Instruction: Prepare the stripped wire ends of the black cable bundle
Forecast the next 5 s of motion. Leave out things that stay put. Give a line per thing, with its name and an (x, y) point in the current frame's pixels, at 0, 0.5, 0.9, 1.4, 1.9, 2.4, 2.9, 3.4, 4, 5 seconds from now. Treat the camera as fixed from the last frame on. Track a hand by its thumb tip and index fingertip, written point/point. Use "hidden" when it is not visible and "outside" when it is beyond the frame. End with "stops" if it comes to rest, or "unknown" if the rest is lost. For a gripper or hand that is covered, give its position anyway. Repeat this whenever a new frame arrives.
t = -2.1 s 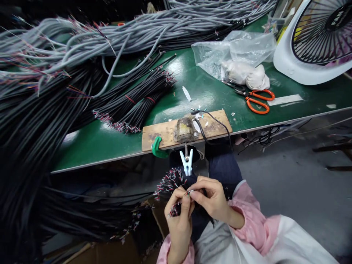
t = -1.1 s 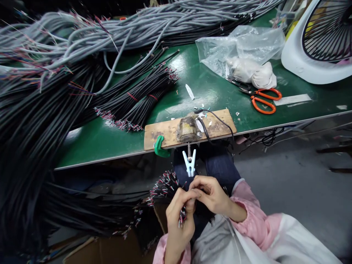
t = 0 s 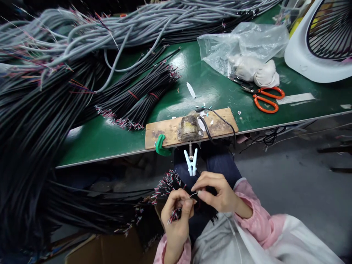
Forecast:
black cable bundle with stripped red and white ends: (175, 187) (177, 185) (176, 185) (177, 188) (177, 188) (179, 186) (167, 178) (170, 172) (169, 189) (176, 189)
left hand: (189, 197)/(188, 202) (191, 198)/(191, 204) (193, 199)/(192, 197) (190, 202)/(191, 208) (190, 199)/(188, 201) (196, 200)/(198, 204) (190, 186)/(190, 192) (193, 178)/(194, 186) (194, 194)/(196, 201) (192, 199)/(193, 200)
right hand: (198, 191)/(192, 193) (198, 191)/(194, 194) (196, 195)/(195, 200) (196, 203)/(192, 200) (197, 182)/(199, 190) (199, 199)/(199, 199) (197, 155)/(182, 171) (198, 151)/(184, 170) (200, 187)/(196, 192) (195, 194)/(193, 196)

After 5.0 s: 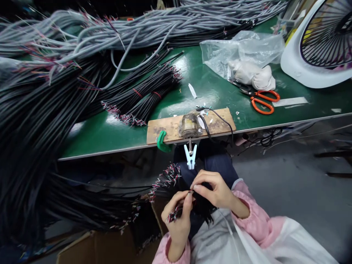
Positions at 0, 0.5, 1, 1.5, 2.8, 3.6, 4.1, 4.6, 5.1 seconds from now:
black cable bundle with stripped red and white ends: (174, 183) (175, 181) (176, 180) (178, 174) (168, 169) (189, 176) (184, 177) stops
left hand: (189, 193)/(191, 196) (189, 191)/(192, 198) (189, 189)/(190, 193) (191, 191)/(191, 185) (192, 177)/(195, 180) (191, 187)/(193, 185) (192, 189)/(192, 191) (197, 191)/(198, 196) (191, 187)/(192, 192)
right hand: (193, 188)/(190, 191) (194, 188)/(190, 191) (195, 184)/(192, 186) (192, 189)/(193, 191) (199, 143)/(182, 162) (201, 167)/(201, 172) (197, 181)/(194, 180) (196, 188)/(196, 193) (198, 184)/(195, 189)

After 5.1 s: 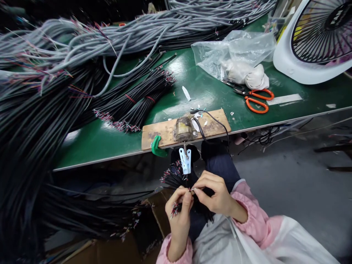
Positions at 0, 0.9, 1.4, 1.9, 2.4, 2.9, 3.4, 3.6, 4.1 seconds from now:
left hand: (189, 191)/(190, 196) (187, 190)/(188, 186) (188, 190)/(188, 185) (188, 189)/(190, 187) (193, 191)/(193, 202) (195, 195)/(197, 201) (192, 196)/(195, 204) (192, 197)/(193, 206) (194, 199)/(194, 207)
right hand: (195, 188)/(193, 194) (190, 187)/(189, 190) (191, 186)/(190, 191) (192, 185)/(191, 189) (193, 187)/(191, 193) (197, 176)/(201, 187) (199, 188)/(197, 192) (201, 195)/(200, 200) (195, 196)/(194, 201)

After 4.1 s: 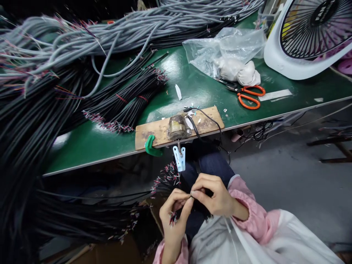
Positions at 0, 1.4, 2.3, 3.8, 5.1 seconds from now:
black cable bundle with stripped red and white ends: (171, 182) (169, 172) (166, 176) (168, 178) (169, 181)
left hand: (191, 195)/(190, 203) (181, 185)/(180, 198) (180, 186)/(182, 197) (184, 191)/(184, 205) (182, 192)/(185, 201)
right hand: (191, 192)/(190, 197) (188, 183)/(181, 181) (182, 182)/(177, 179) (181, 187)/(187, 192) (183, 187)/(185, 192)

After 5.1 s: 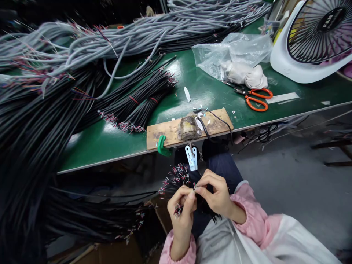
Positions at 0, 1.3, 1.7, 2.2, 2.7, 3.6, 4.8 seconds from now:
black cable bundle with stripped red and white ends: (179, 180) (180, 180) (177, 173) (177, 172) (175, 171) (174, 164) (178, 173)
left hand: (192, 192)/(195, 200) (195, 190)/(196, 202) (196, 187)/(195, 196) (194, 182)/(193, 194) (191, 185)/(190, 199) (191, 175)/(191, 186) (194, 188)/(193, 200)
right hand: (195, 187)/(196, 191) (197, 191)/(197, 192) (204, 176)/(196, 177) (200, 185)/(195, 184) (196, 189)/(188, 183) (190, 145)/(187, 163) (197, 187)/(192, 189)

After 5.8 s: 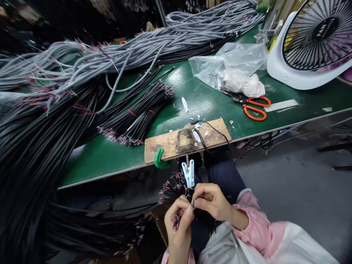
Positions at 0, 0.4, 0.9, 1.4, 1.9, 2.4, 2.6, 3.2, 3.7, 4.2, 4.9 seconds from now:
black cable bundle with stripped red and white ends: (175, 190) (174, 189) (175, 190) (174, 191) (177, 192) (171, 196) (171, 195) (174, 190) (176, 188) (172, 183) (171, 179)
left hand: (190, 206)/(190, 218) (185, 200)/(185, 211) (187, 203)/(188, 216) (188, 201)/(190, 212) (194, 210)/(197, 222) (186, 205)/(189, 214) (188, 203)/(189, 212) (189, 200)/(190, 212) (191, 197)/(191, 211) (191, 199)/(191, 208) (190, 190)/(189, 199)
right hand: (192, 204)/(193, 207) (189, 208)/(188, 212) (190, 200)/(190, 202) (193, 197)/(191, 201) (189, 203)/(185, 195) (190, 200)/(183, 198) (193, 206)/(190, 203) (190, 204)/(188, 201) (193, 196)/(192, 202) (194, 177)/(195, 183) (190, 161)/(186, 178)

